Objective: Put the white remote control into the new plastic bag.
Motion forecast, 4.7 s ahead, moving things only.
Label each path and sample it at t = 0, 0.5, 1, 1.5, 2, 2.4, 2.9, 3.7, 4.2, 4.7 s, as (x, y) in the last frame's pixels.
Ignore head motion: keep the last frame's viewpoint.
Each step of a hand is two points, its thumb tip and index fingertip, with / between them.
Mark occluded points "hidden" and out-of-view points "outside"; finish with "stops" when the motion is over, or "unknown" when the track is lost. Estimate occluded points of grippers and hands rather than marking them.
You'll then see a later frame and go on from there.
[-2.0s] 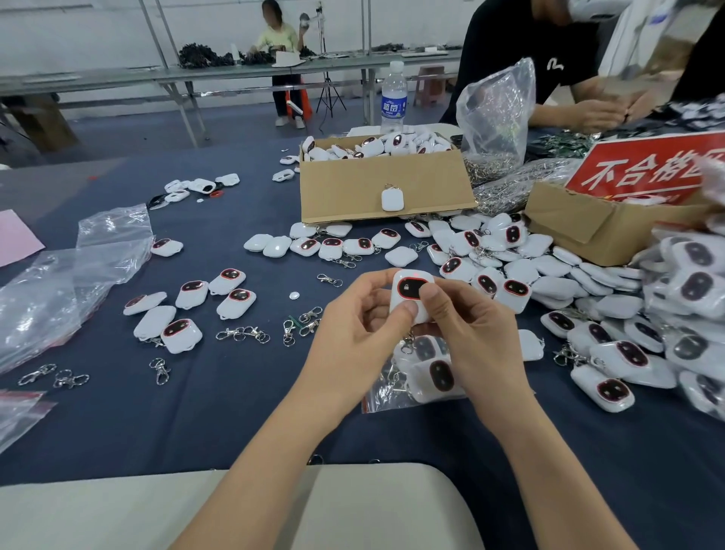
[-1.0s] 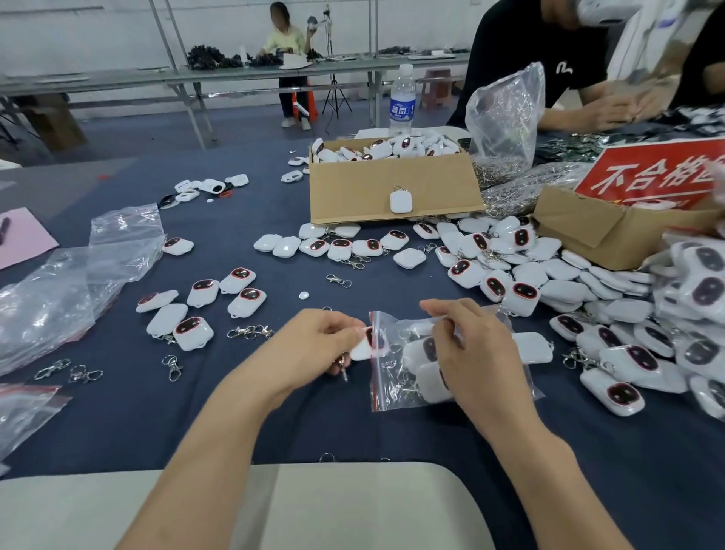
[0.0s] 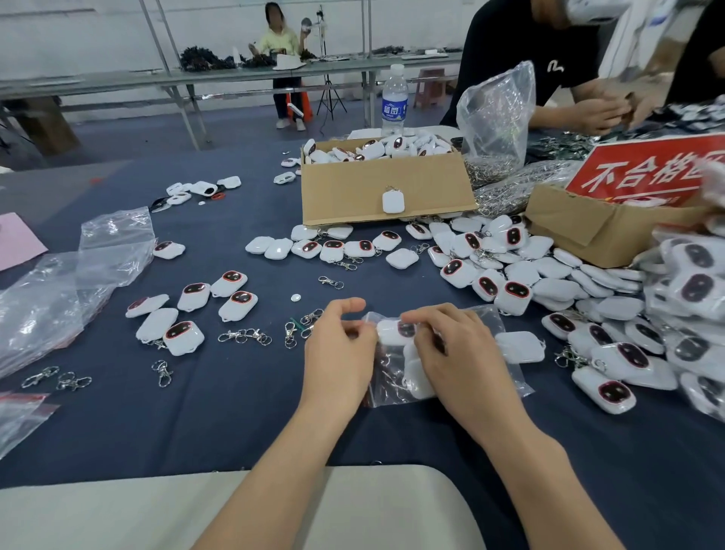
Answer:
white keychain remote: (513, 296) (515, 294) (506, 296) (418, 322) (411, 317) (416, 317) (418, 317) (413, 310) (362, 150) (354, 189)
left hand: (367, 319)/(364, 300) (324, 319)/(337, 305) (323, 316)/(344, 303) (404, 308)/(414, 305) (407, 311)/(419, 311) (414, 313)/(425, 306) (416, 315)/(425, 307) (411, 309)/(420, 299) (364, 147)/(368, 149) (474, 277)/(453, 260)
right hand: (422, 326)/(401, 317) (518, 288)/(516, 264) (506, 299)/(502, 275) (427, 326)/(430, 278) (422, 316)/(416, 297) (428, 314)/(419, 302) (428, 314)/(421, 303) (431, 308)/(427, 289) (519, 323)/(521, 298) (521, 322)/(512, 308)

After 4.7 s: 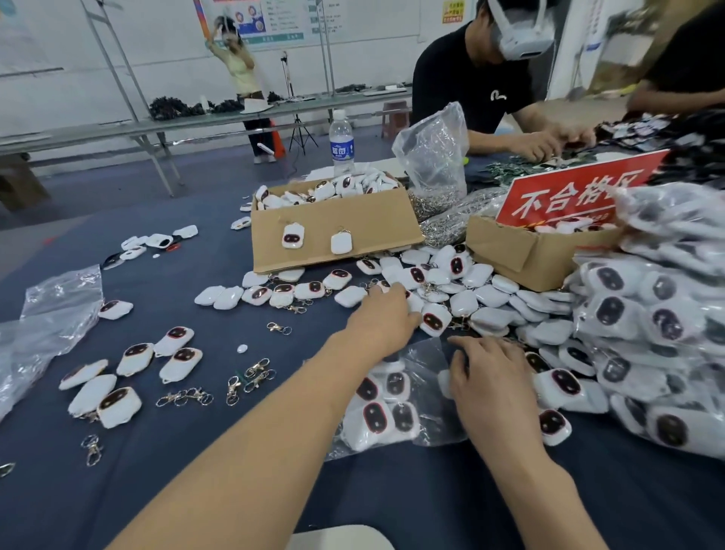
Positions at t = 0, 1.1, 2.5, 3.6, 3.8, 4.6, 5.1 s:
white keychain remote: (293, 236) (301, 266) hidden hidden hidden hidden hidden
white keychain remote: (410, 303) (393, 276) (290, 387) (81, 394) stops
white keychain remote: (447, 383) (447, 383) (447, 383) (451, 386) (462, 385) (289, 374) (218, 367)
left hand: (418, 311)/(399, 295) (298, 266)/(302, 281) (277, 378)/(297, 369) (189, 366)/(188, 346) (194, 363)/(196, 340) (304, 363)/(316, 358) (218, 362)/(242, 371)
right hand: (462, 355)/(456, 340) (398, 270)/(386, 286) (298, 378)/(270, 375) (458, 375)/(441, 359) (467, 376)/(456, 349) (315, 375)/(290, 363) (441, 316)/(428, 299)

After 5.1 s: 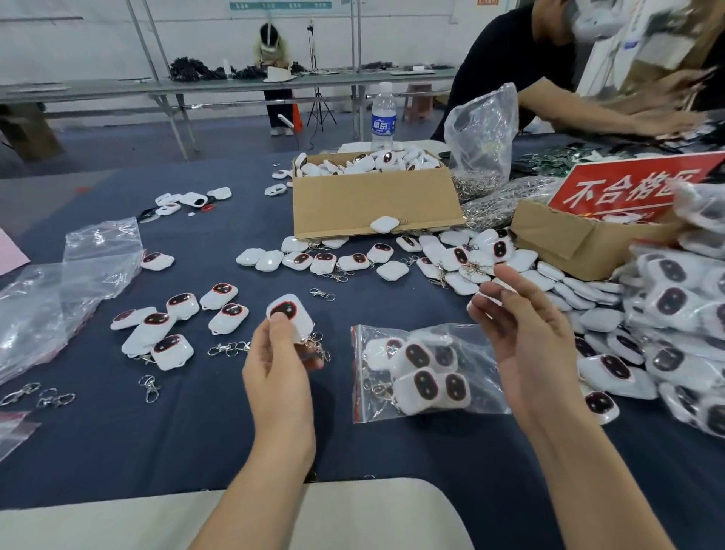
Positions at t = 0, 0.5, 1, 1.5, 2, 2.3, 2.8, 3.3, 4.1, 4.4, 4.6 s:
clear zip bag with red seal: (431, 372) (431, 372) (431, 372) (431, 372) (431, 372) (431, 372) (431, 372) (416, 373) (418, 369) (430, 365) (430, 369)
white keychain remote: (290, 318) (344, 324) (351, 326) (363, 327) (373, 328) (374, 327) (357, 322) (335, 376) (388, 387) stops
left hand: (278, 316)/(305, 326) (322, 318)/(350, 337) (334, 322)/(354, 330) (345, 324)/(368, 326) (373, 338)/(381, 309) (374, 337)/(383, 308) (359, 332)/(366, 300) (324, 367)/(336, 358) (380, 359)/(373, 378) (370, 351)/(369, 371) (348, 328)/(347, 369)
right hand: (500, 292)/(493, 273) (433, 295)/(415, 278) (356, 326)/(327, 319) (367, 320)/(341, 316) (385, 320)/(366, 302) (385, 320)/(366, 304) (360, 335)/(355, 300) (442, 320)/(421, 299) (435, 328)/(414, 311) (509, 332)/(506, 304) (512, 342)/(509, 310)

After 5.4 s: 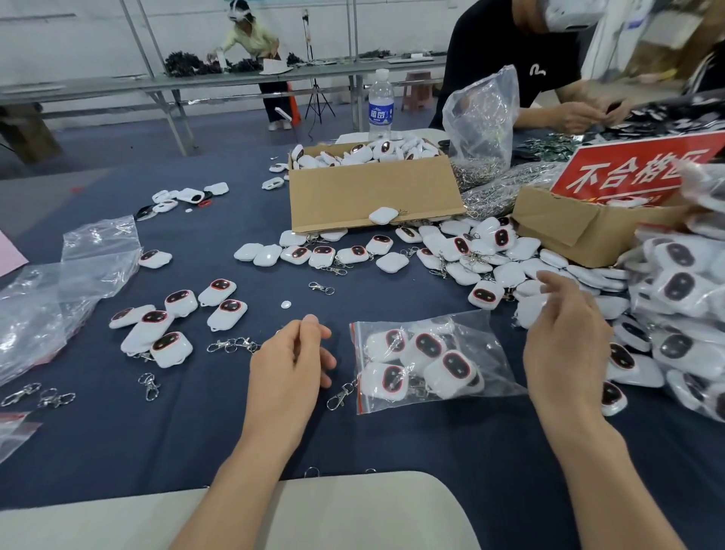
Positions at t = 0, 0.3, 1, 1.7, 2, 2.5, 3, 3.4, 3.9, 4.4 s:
white keychain remote: (532, 310) (469, 285) (361, 323) (364, 320) (368, 321) (372, 317) (366, 315) (308, 308) (304, 313) (327, 335)
left hand: (307, 315)/(333, 338) (315, 300)/(345, 323) (358, 320)/(362, 287) (361, 316)/(374, 310) (369, 317)/(377, 306) (377, 332)/(378, 304) (373, 329)/(371, 299) (307, 315)/(325, 304) (298, 315)/(316, 301) (316, 324)/(329, 321)
right hand: (562, 302)/(547, 273) (486, 269)/(478, 249) (374, 315)/(367, 305) (380, 313)/(370, 307) (382, 309)/(372, 306) (424, 284)/(401, 285) (484, 283)/(463, 269) (505, 292)/(487, 271) (511, 295)/(494, 271) (517, 296)/(502, 271)

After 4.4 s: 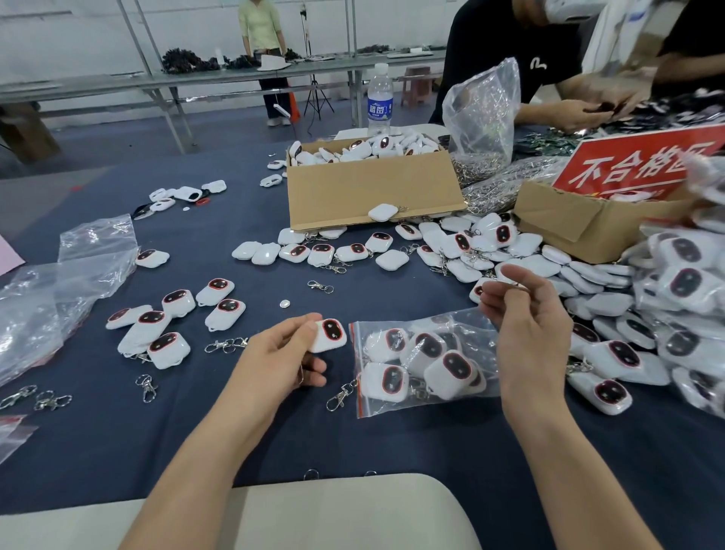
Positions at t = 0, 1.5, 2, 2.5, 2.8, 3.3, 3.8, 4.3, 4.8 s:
white keychain remote: (326, 335) (413, 368) stops
white keychain remote: (321, 254) (321, 254) (326, 254) (295, 296) (314, 339) (323, 343) (327, 343) (332, 342) (332, 342)
left hand: (315, 324)/(328, 321) (312, 281)/(321, 265) (355, 254)/(342, 244) (320, 298)/(324, 285) (319, 327)/(341, 321) (324, 336)/(356, 336) (324, 338)/(355, 340) (338, 359)/(363, 331) (338, 353)/(356, 315)
right hand: (519, 294)/(504, 268) (512, 293)/(500, 273) (489, 301)/(474, 286) (477, 288)/(459, 268) (369, 329)/(350, 296) (337, 341)/(326, 301) (341, 333)/(316, 320) (343, 330)/(322, 305) (348, 328)/(321, 311)

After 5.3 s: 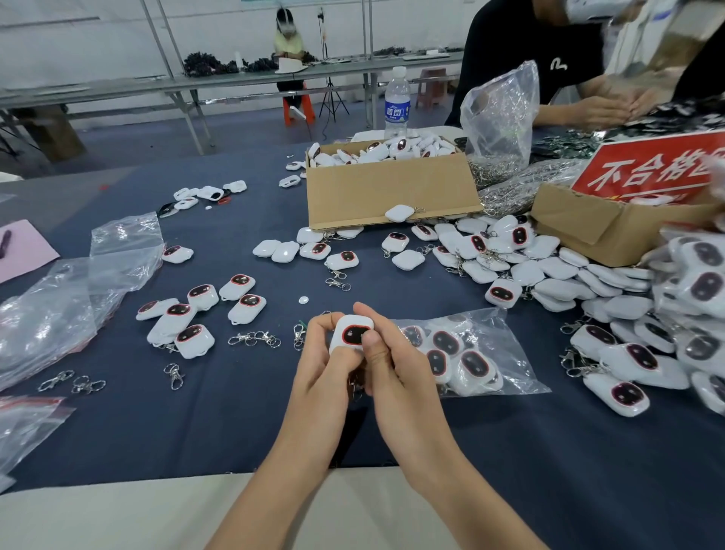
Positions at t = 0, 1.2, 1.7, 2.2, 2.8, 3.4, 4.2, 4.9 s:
white keychain remote: (352, 339) (340, 337) (353, 343) (363, 346) (369, 343) (369, 344) (387, 335) (409, 332)
left hand: (362, 346)/(367, 333) (341, 326)/(344, 324) (345, 337)/(359, 329) (355, 335)/(367, 334) (359, 327)/(359, 332) (359, 329)/(360, 333) (376, 337)/(379, 325) (361, 339)/(397, 336)
right hand: (368, 331)/(348, 305) (544, 288)/(535, 263) (536, 296)/(527, 268) (537, 301)/(533, 269) (531, 300)/(527, 272) (507, 277)/(475, 295) (498, 288)/(470, 305) (499, 289)/(473, 302)

